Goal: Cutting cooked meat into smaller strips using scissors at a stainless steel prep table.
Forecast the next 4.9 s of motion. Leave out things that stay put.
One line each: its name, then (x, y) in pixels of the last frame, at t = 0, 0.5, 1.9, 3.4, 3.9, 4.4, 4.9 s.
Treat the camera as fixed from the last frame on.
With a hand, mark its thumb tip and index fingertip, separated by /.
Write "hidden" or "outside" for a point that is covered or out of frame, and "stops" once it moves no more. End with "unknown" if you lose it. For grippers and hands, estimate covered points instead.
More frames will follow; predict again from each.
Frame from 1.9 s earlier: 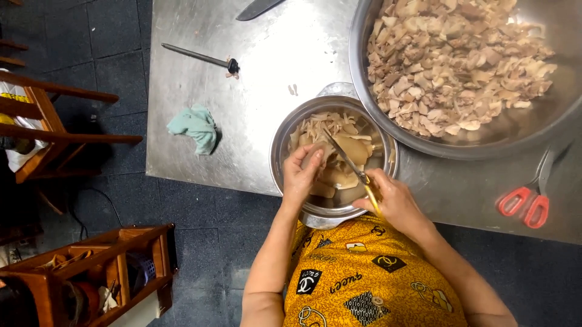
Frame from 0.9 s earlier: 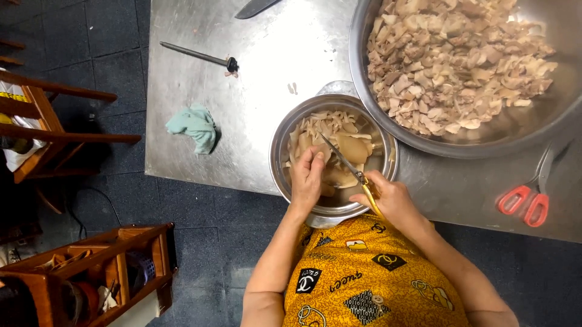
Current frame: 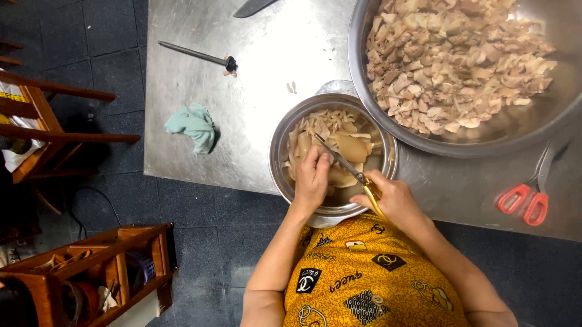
left hand: (326, 155)/(328, 163) (315, 149)/(317, 145) (332, 152)/(327, 142) (332, 158)/(328, 147) (324, 156)/(320, 144) (324, 150)/(317, 141) (330, 155)/(323, 144)
right hand: (352, 202)/(362, 184) (351, 208)/(365, 175) (350, 207)/(365, 170) (350, 203)/(362, 173) (353, 200)/(361, 183) (348, 208)/(363, 173) (354, 202)/(360, 182)

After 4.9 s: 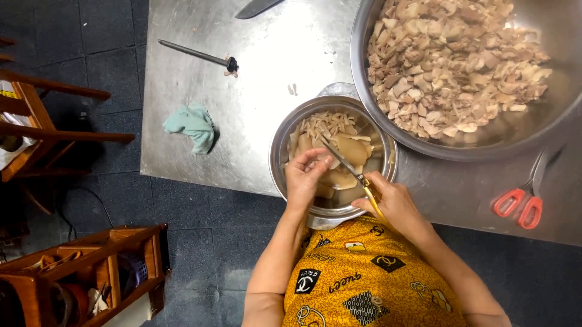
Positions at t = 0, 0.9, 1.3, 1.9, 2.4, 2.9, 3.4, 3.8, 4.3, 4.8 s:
yellow-handled scissors: (363, 180) (364, 179) (364, 181) (364, 179) (364, 184) (364, 179) (363, 182) (369, 178) (389, 183) (383, 181)
small piece of cooked pork skin: (326, 160) (317, 153) (314, 155) (311, 154) (309, 154) (307, 149) (305, 151) (318, 152) hidden hidden
broad sheet of cooked pork skin: (354, 152) (354, 152) (354, 152) (354, 152) (354, 152) (354, 152) (354, 152) (354, 152) (353, 154) (334, 155)
left hand: (331, 156)/(324, 146) (326, 158)/(308, 139) (331, 160)/(311, 143) (320, 154)/(303, 139) (325, 162)/(310, 141) (322, 157)/(305, 135) (320, 165)/(306, 139) (321, 152)/(319, 140) (362, 148)/(355, 139) (324, 147)/(325, 135)
right hand: (353, 203)/(360, 184) (351, 207)/(365, 175) (354, 205)/(362, 185) (354, 209)/(366, 176) (353, 205)/(364, 189) (353, 205)/(368, 172) (351, 202)/(368, 179) (361, 205)/(372, 183) (377, 204)/(383, 178) (373, 205)/(380, 178)

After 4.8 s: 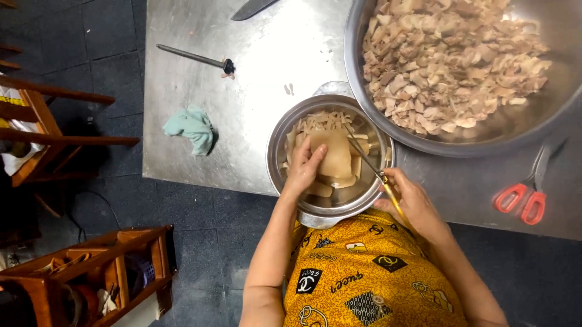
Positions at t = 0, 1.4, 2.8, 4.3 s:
yellow-handled scissors: (382, 178) (370, 187) (369, 185) (366, 193)
broad sheet of cooked pork skin: (332, 153) (336, 162) (341, 183) (324, 158)
left hand: (322, 145)/(323, 133) (329, 160)/(327, 155) (341, 177)/(347, 175) (309, 151)/(300, 133)
right hand: (372, 203)/(379, 176) (362, 215)/(366, 183) (368, 214)/(369, 191) (387, 219)/(359, 199)

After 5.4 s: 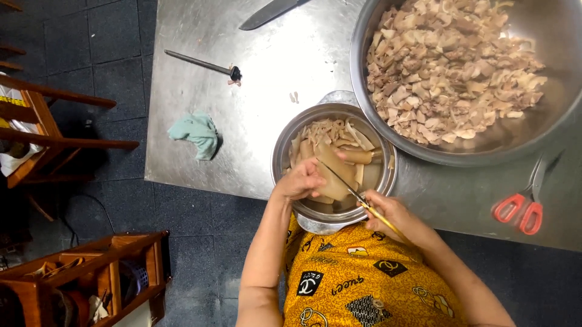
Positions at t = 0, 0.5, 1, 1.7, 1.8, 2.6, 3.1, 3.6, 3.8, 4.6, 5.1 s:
yellow-handled scissors: (363, 202) (365, 200) (367, 188) (371, 187) (373, 184) (367, 193) (369, 194) (365, 191) (364, 190) (359, 158) (349, 158)
left hand: (326, 183)/(338, 159) (326, 175)/(332, 169) (336, 169)/(334, 157) (334, 171)/(314, 139) (337, 174)/(325, 145) (330, 168)/(323, 154) (321, 166)/(317, 156) (329, 166)/(324, 157) (329, 166)/(325, 157) (303, 31)/outside outside
right hand: (363, 225)/(360, 206) (361, 221)/(361, 208) (362, 210)/(362, 197) (365, 216)/(370, 191) (361, 212)/(371, 181) (362, 223)/(362, 192) (363, 217)/(368, 198) (356, 222)/(363, 188) (358, 219)/(363, 189) (369, 191)/(371, 168) (358, 189)/(365, 176)

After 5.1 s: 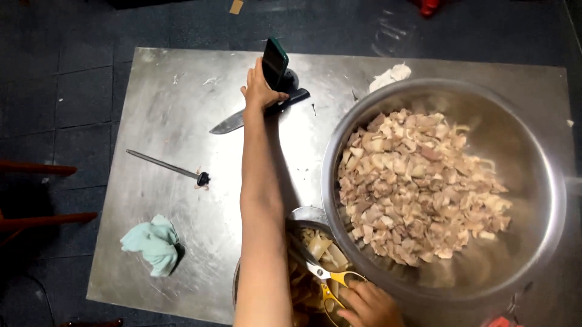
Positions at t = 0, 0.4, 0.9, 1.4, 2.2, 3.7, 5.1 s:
yellow-handled scissors: (324, 275) (324, 273) (325, 263) (317, 277) (327, 293) stops
dark green smartphone: (275, 64) (269, 63) (177, 185) (180, 236) outside (208, 315) (204, 322)
round-based phone stand: (287, 83) (281, 86) (202, 189) (195, 220) (188, 231) stops
left hand: (287, 97)/(261, 57) (283, 91)/(256, 68) (207, 199)/(173, 191) (218, 233)/(181, 237) (252, 316)/(219, 293) (174, 301)/(233, 270) (184, 310)/(228, 270)
right hand: (336, 311)/(342, 293) (335, 305)/(343, 289) (341, 288)/(343, 271) (334, 300)/(335, 273) (214, 326)/(190, 279) outside outside

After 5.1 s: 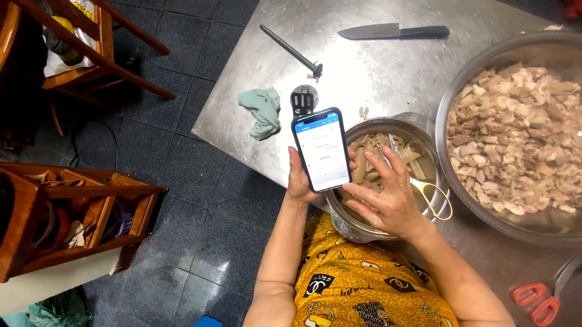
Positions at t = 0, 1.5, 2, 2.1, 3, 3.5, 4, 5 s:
dark green smartphone: (322, 150) (315, 144) (316, 144) (316, 144) (320, 144) (342, 154) (335, 152) (319, 146)
left hand: (291, 149)/(336, 133) (284, 145)/(334, 131) (285, 146)/(334, 131) (285, 146)/(332, 130) (289, 145)/(333, 127) (304, 145)/(348, 136) (301, 145)/(349, 135) (287, 147)/(333, 130)
right hand: (348, 201)/(345, 187) (354, 202)/(351, 185) (354, 194)/(349, 175) (352, 190)/(348, 172) (347, 187)/(346, 162) (330, 169)/(323, 145) (362, 157)/(360, 127) (345, 200)/(342, 190)

